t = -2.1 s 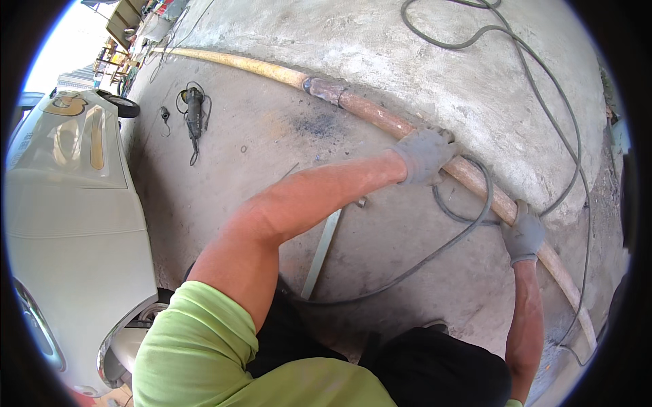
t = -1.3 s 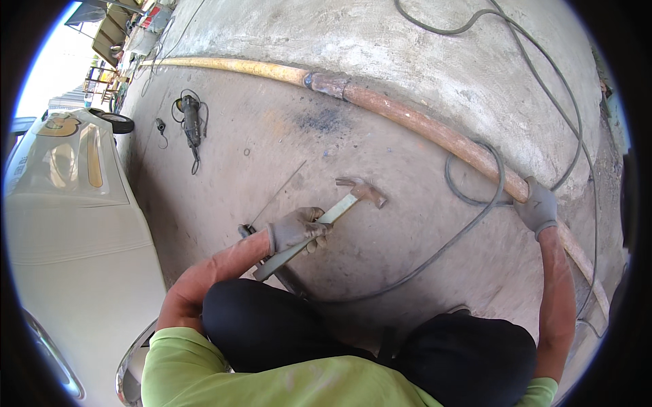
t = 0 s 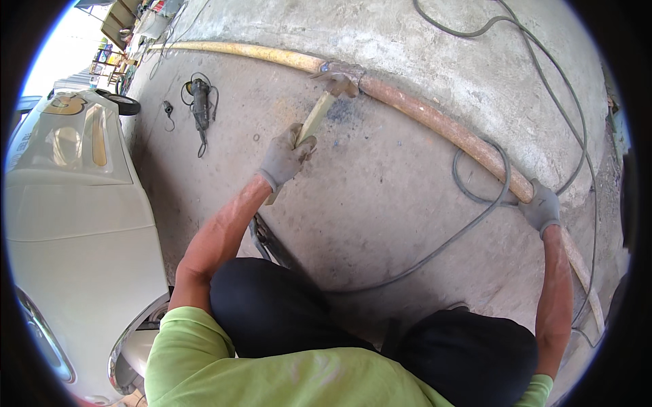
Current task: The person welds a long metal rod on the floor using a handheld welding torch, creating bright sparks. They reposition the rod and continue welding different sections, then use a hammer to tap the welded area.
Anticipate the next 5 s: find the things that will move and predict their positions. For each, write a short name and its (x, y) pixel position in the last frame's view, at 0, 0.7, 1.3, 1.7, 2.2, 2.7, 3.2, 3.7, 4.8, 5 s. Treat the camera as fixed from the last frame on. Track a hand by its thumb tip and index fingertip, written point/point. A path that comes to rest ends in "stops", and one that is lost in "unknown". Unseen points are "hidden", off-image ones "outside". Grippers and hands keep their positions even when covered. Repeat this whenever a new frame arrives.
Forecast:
claw hammer with pale green handle: (315, 119) (318, 236) stops
black welding electrode holder: (273, 247) (264, 245) (264, 248) (263, 242) (264, 245) (222, 159) (302, 223) (319, 222) (324, 203) (305, 191)
left hand: (312, 142)/(312, 138) (259, 236)/(254, 243) (263, 239)/(247, 242) (270, 243)/(253, 243) (273, 253)/(262, 254) (245, 177)/(247, 156) (292, 234)/(293, 212) (305, 232)/(305, 215) (310, 215)/(314, 199) (303, 212)/(307, 192)

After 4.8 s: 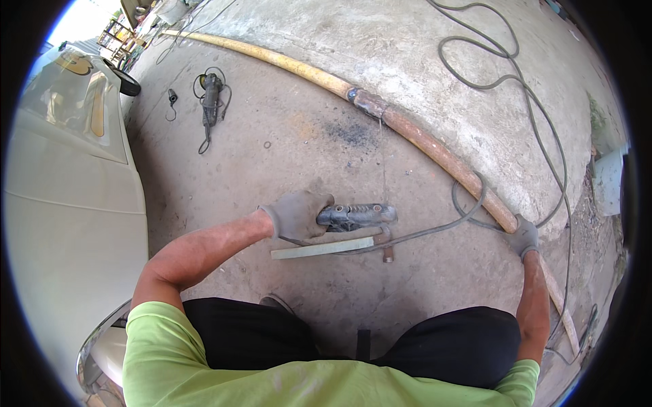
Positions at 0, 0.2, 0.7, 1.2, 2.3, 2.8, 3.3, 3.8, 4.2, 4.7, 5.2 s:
black welding electrode holder: (341, 216) (325, 202) (300, 172) (323, 194) (332, 205) (332, 204) (331, 202) (332, 201) stops
left hand: (322, 227)/(326, 213) (315, 223)/(320, 205) (298, 195)/(298, 175) (307, 215)/(307, 194) (315, 217)/(319, 197) (316, 216)/(318, 196) (317, 216)/(317, 196) (317, 216)/(318, 194) stops

